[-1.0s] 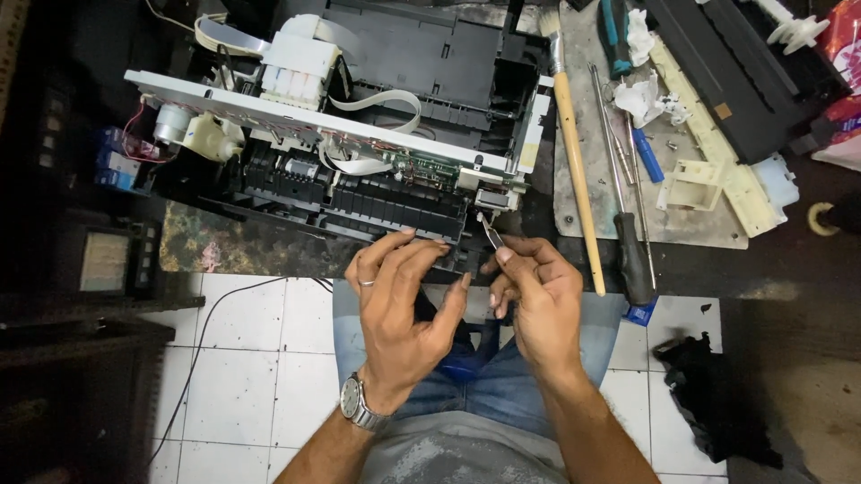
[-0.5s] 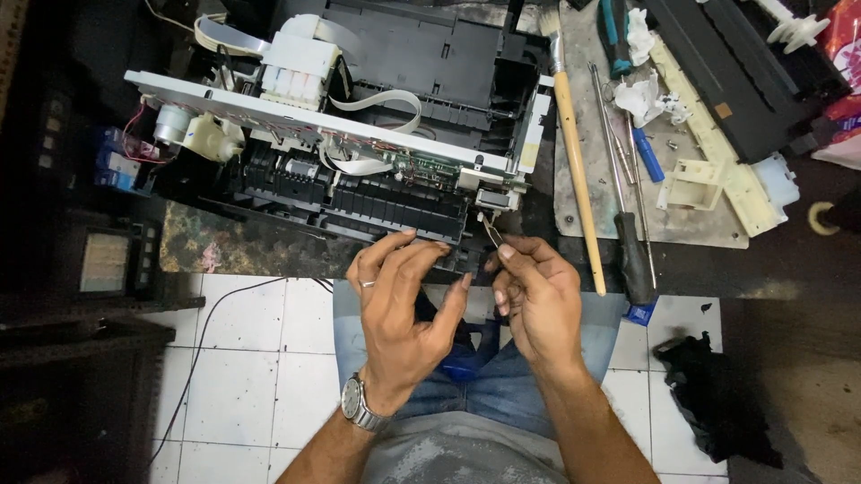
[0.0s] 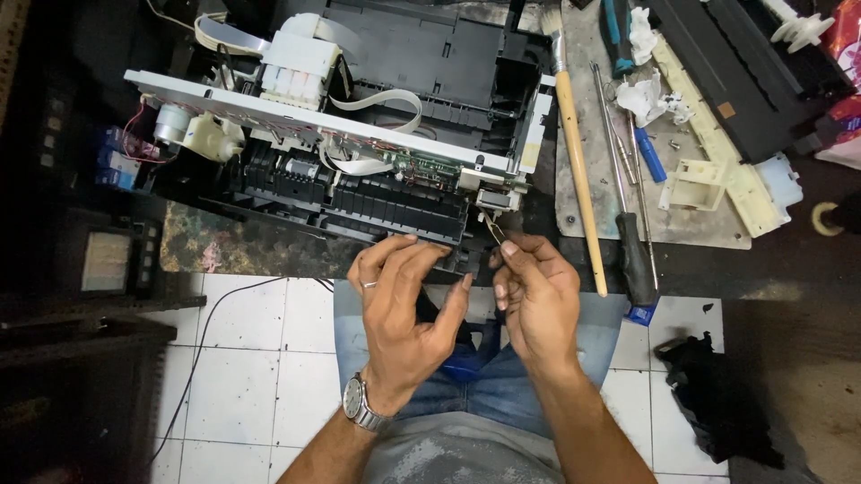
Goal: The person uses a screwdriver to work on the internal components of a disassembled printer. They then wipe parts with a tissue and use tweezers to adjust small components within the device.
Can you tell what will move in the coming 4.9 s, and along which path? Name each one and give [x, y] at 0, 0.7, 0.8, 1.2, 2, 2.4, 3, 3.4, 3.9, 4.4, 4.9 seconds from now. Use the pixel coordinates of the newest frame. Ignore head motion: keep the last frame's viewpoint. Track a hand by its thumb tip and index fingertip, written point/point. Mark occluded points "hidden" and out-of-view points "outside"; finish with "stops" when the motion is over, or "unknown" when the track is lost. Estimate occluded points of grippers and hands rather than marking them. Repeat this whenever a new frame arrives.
metal tweezers: [499, 238] [504, 255] [503, 257] [499, 244] [518, 252] [520, 242] [516, 246] [521, 252] [518, 249] [520, 247] [522, 239]
left hand: [469, 275]/[449, 252] [466, 276]/[446, 248] [466, 278]/[446, 248] [466, 277]/[446, 246] [491, 295]/[495, 274] [498, 302]/[500, 256] [510, 296]/[496, 243] [511, 289]/[497, 233] [521, 280]/[495, 224] [526, 327]/[510, 274] [514, 292]/[516, 253]
right hand: [506, 245]/[504, 244] [517, 280]/[518, 261] [511, 281]/[515, 262] [505, 260]/[503, 247] [527, 273]/[525, 263] [529, 257]/[526, 235] [528, 258]/[522, 240] [534, 259]/[524, 249] [528, 259]/[521, 247] [529, 257]/[521, 247] [534, 248]/[529, 234]

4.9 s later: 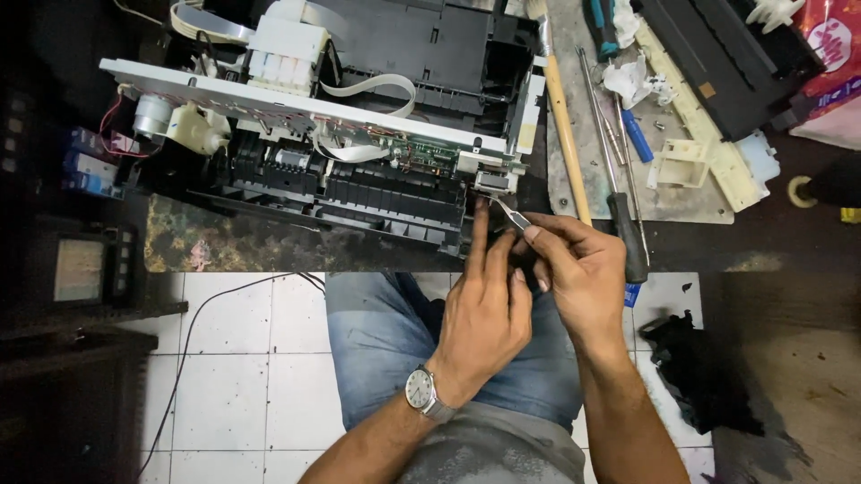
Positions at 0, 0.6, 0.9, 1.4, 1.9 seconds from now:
left hand: [516, 273]/[516, 234] [517, 276]/[516, 222] [521, 279]/[514, 221] [522, 282]/[515, 222] [519, 299]/[521, 258]

